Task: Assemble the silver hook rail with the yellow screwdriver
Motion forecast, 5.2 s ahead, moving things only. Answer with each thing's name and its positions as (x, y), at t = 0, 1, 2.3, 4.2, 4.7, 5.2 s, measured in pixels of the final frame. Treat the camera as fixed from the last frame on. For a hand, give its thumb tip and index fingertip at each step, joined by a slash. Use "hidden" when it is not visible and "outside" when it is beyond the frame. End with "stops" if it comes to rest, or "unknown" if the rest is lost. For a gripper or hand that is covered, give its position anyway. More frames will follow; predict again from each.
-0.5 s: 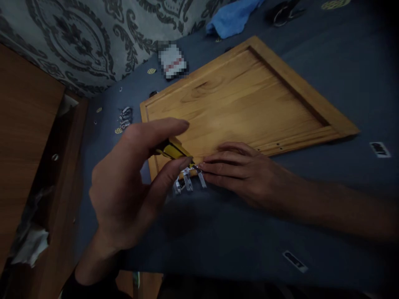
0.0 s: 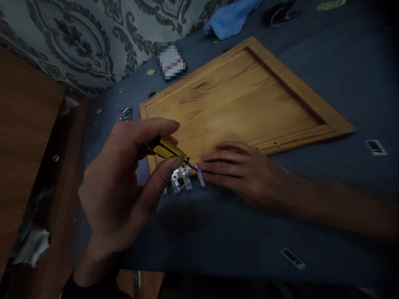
yellow and black screwdriver: (174, 152) (180, 157) (136, 141) (177, 157) stops

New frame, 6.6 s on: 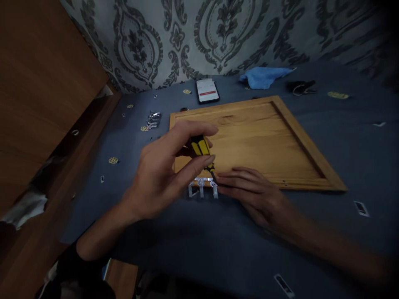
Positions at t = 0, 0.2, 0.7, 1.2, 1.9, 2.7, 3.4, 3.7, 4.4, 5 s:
yellow and black screwdriver: (203, 152) (205, 152) (242, 162) (261, 163) (253, 160) (277, 163) (260, 165) (261, 163) (233, 163) (235, 160)
left hand: (213, 156)/(221, 138) (216, 157)/(218, 140) (235, 196)/(218, 150) (216, 202)/(211, 181) (217, 198)/(212, 183) (219, 199)/(213, 179) (222, 204)/(215, 181) stops
right hand: (235, 190)/(215, 190) (244, 180)/(223, 168) (230, 171)/(231, 149) (255, 160)/(244, 161) (248, 162)/(242, 168) (277, 162)/(261, 161) (255, 166)/(239, 161) (249, 166)/(241, 157) (215, 167)/(223, 165) (220, 170)/(230, 168)

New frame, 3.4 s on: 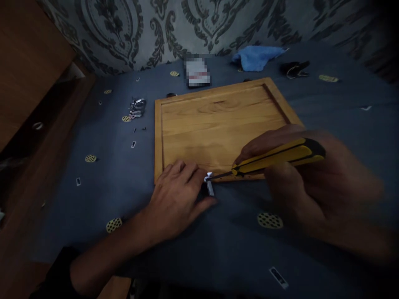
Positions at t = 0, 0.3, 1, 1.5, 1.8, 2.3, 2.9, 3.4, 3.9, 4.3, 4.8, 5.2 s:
yellow and black screwdriver: (268, 161) (270, 159) (234, 159) (239, 157) (240, 163) (259, 148) (243, 153) (242, 158) (245, 157) (243, 159) (242, 159) (297, 125)
right hand: (262, 162)/(240, 155) (254, 163)/(242, 151) (211, 165)/(220, 161) (222, 173)/(231, 166) (234, 183)/(216, 171) (235, 150)/(242, 155) (222, 158)/(233, 160) (219, 164)/(233, 168) (214, 164)/(235, 164) (225, 167)/(236, 173) (232, 173)/(225, 178) (270, 123)/(267, 137)

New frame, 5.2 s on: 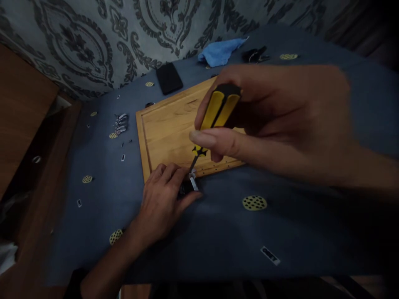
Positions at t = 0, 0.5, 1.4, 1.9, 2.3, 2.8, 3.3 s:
yellow and black screwdriver: (211, 123) (194, 146) (193, 161) (208, 130) (196, 149) (193, 157) hidden
right hand: (183, 128)/(204, 134) (178, 156)/(194, 156) (188, 172)/(210, 171) (182, 140)/(202, 139) (184, 156)/(205, 160) (178, 171)/(193, 169) unknown

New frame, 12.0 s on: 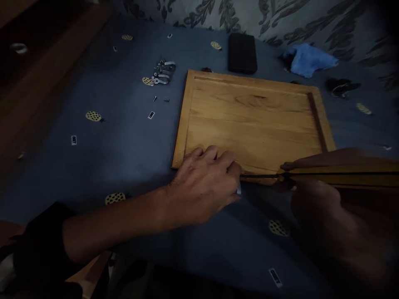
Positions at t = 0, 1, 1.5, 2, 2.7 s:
yellow and black screwdriver: hidden hidden hidden (330, 177) (325, 168)

